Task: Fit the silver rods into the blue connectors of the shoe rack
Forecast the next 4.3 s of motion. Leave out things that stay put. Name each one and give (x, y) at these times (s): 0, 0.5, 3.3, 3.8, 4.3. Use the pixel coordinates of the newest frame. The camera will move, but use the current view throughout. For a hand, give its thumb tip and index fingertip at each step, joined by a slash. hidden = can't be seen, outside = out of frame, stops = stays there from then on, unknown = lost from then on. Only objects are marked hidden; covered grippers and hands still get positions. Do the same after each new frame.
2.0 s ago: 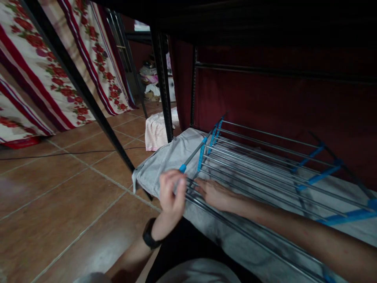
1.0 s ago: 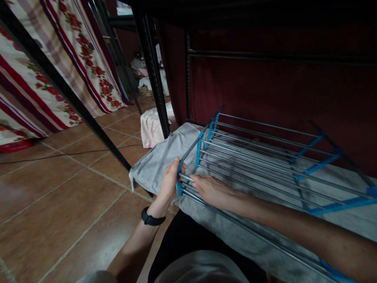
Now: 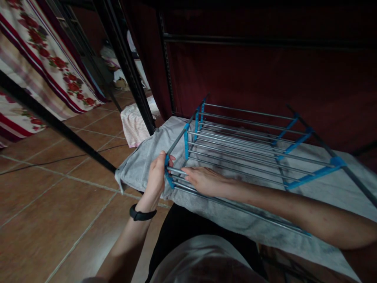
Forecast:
shoe rack with silver rods and blue connectors: (239, 159) (238, 159) (240, 150) stops
right hand: (185, 179)/(181, 178) (185, 177)/(182, 177) (373, 207)/(346, 199) (373, 206)/(345, 198) (355, 219)/(324, 214)

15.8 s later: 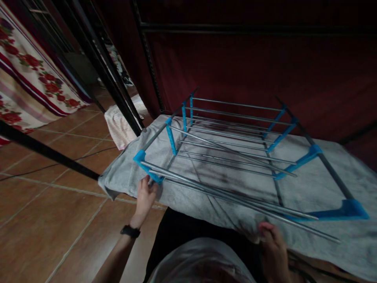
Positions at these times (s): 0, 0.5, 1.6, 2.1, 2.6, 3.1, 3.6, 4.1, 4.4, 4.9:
shoe rack with silver rods and blue connectors: (233, 161) (235, 160) (235, 157) (235, 157) (235, 155) (237, 158) stops
silver metal rod: hidden (223, 201) (230, 204) (230, 204) (231, 203) (233, 204) stops
left hand: (156, 185)/(155, 181) (166, 186)/(164, 187) (170, 194)/(169, 196) (171, 195)/(171, 197) (175, 193)/(173, 194) (175, 186)/(173, 185) (175, 189)/(174, 187) (173, 190)/(174, 190) stops

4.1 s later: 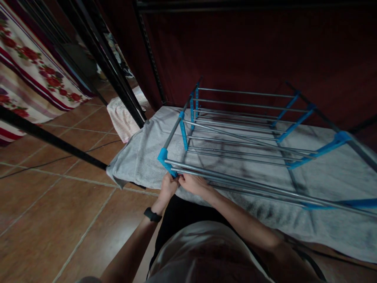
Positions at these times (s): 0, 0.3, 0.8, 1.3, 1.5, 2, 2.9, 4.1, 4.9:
shoe rack with silver rods and blue connectors: (242, 146) (242, 146) (242, 145) (242, 145) (243, 145) (243, 146) (238, 141) (258, 132) (255, 135)
left hand: (178, 179)/(178, 179) (176, 180)/(177, 177) (177, 179)/(178, 177) (178, 179)/(178, 179) (178, 179)/(178, 180) (178, 180)/(178, 179) (233, 201)/(252, 203) (374, 199)/(365, 195) (358, 190)/(356, 189)
right hand: (181, 178)/(181, 177) (174, 177)/(179, 175) (177, 178)/(180, 177) (179, 179)/(179, 177) (180, 179)/(178, 178) (180, 181)/(179, 179) (284, 205)/(277, 199) outside outside/(371, 180)

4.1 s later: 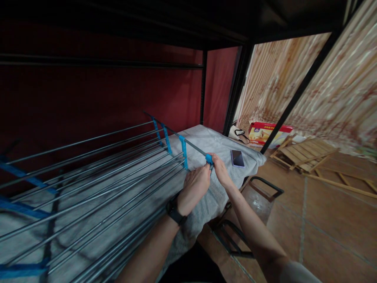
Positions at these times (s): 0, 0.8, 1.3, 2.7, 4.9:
shoe rack with silver rods and blue connectors: (115, 185) (115, 189) (115, 189) (115, 193) (126, 203)
left hand: (208, 172)/(208, 170) (203, 171)/(205, 169) (202, 173)/(204, 172) (184, 208)/(189, 200) (135, 273)/(143, 248)
right hand: (214, 156)/(206, 157) (211, 157)/(203, 162) (210, 161)/(202, 163) (210, 178)/(202, 180) unknown

